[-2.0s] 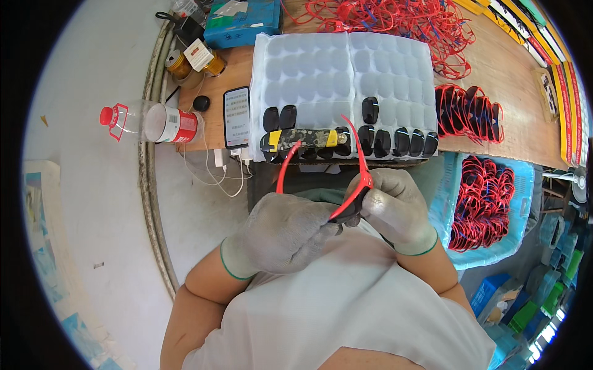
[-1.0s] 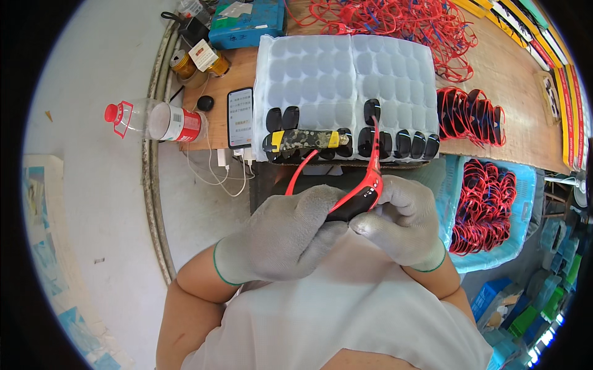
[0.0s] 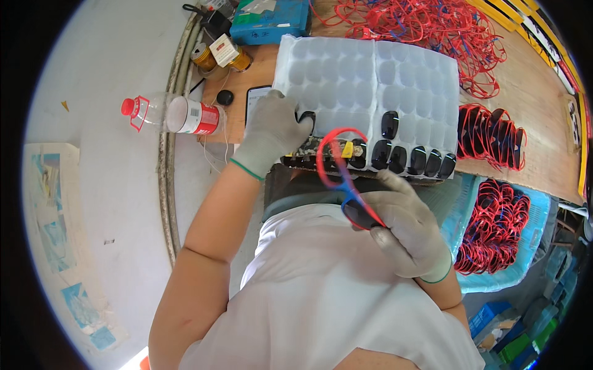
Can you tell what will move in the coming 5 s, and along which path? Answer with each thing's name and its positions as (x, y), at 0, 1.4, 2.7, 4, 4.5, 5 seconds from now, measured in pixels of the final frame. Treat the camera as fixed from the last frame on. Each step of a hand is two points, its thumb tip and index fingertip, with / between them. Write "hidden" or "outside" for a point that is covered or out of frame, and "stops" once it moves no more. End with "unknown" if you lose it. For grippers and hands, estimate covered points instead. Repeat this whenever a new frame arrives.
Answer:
red sunglasses frame with blue bridge: (349, 190) (377, 190) (390, 230) (513, 147) (522, 148) (522, 148)
red sunglasses frame with blue bridge: hidden hidden hidden outside (296, 37) (366, 14)
red sunglasses frame with blue bridge: hidden hidden hidden hidden (322, 43) (395, 47)
dark sunglass lens: (307, 120) (369, 202) (382, 237) hidden hidden hidden
left hand: (305, 115)/(292, 107) (364, 183)/(359, 192) (366, 246)/(376, 231) outside (301, 29)/outside (359, 21)/(357, 20)
right hand: (376, 231)/(366, 207) (377, 219)/(371, 210) (371, 249)/(385, 251) (520, 151)/(520, 149) (523, 169)/(526, 165) (385, 128)/(395, 123)

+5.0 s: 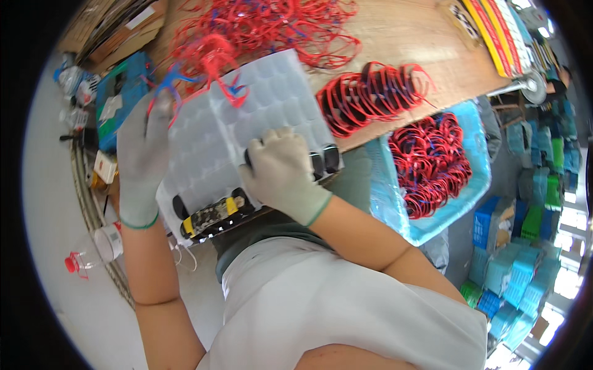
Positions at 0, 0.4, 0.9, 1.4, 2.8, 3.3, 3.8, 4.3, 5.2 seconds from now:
red sunglasses frame with blue bridge: (171, 81) (180, 88) (224, 210) (248, 247) (248, 265) (268, 265) (259, 262) (260, 313) (316, 223)
red sunglasses frame with blue bridge: (225, 81) (217, 122) (205, 142) stops
dark sunglass lens: (250, 157) (252, 167) (259, 193) (271, 235) (264, 270) (283, 274) (271, 278) (272, 317) (305, 243)
left hand: (166, 97)/(170, 90) (197, 149)/(200, 127) (242, 246)/(219, 183) (252, 261)/(256, 241) (256, 285)/(252, 276) (271, 291)/(270, 262) (267, 294)/(270, 260) (233, 298)/(243, 274) (168, 205)/(159, 206)
right hand: (254, 165)/(261, 152) (257, 167)/(256, 159) (327, 214)/(325, 183) (282, 242)/(272, 211) (276, 270)/(271, 271) (288, 279)/(288, 280) (274, 283)/(271, 252) (301, 306)/(295, 294) (308, 248)/(300, 202)

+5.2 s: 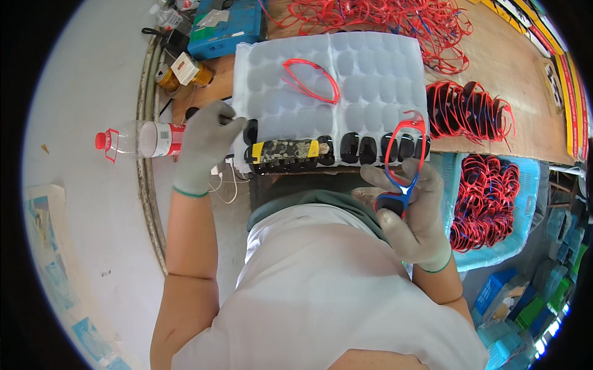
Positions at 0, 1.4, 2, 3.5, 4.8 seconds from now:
red sunglasses frame with blue bridge: (406, 190) (370, 187) (372, 184) (412, 140) (489, 109)
dark sunglass lens: (250, 131) (359, 192) (360, 191) (395, 129) hidden
row of stacked red sunglasses: (466, 111) (466, 111) (466, 111) (466, 111) (450, 114)
left hand: (242, 125)/(230, 123) (342, 174)/(358, 171) (350, 168)/(352, 172) (392, 144)/(395, 142) (470, 132)/(472, 109)
right hand: (384, 214)/(403, 162) (375, 212)/(355, 205) (376, 205)/(379, 202) (418, 161)/(425, 165) (487, 105)/(479, 108)

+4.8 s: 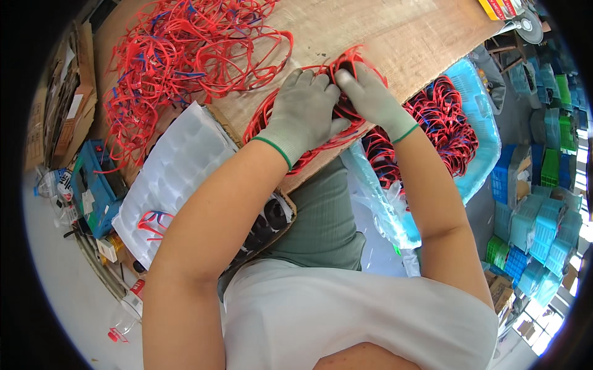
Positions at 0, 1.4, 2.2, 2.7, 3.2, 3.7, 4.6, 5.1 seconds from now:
red sunglasses frame with blue bridge: (352, 69) (351, 75) (362, 69) (346, 63) (346, 63) (339, 77) (347, 83) (362, 77)
row of stacked red sunglasses: (306, 118) (313, 129) (314, 128) (316, 129) (315, 129) (311, 135) (312, 123) (323, 110)
left hand: (343, 119)/(330, 87) (338, 119)/(324, 84) (332, 114)/(331, 81) (331, 113)/(328, 82) (317, 105)/(328, 91) (325, 108)/(325, 89) (338, 133)/(316, 78) (141, 226)/(130, 206)
right hand: (342, 72)/(342, 75) (341, 95)/(345, 91) (374, 89)/(364, 79) (335, 72)/(341, 67) (355, 82)/(349, 73) (345, 109)/(330, 77) (340, 64)/(339, 86) (356, 56)/(355, 69)

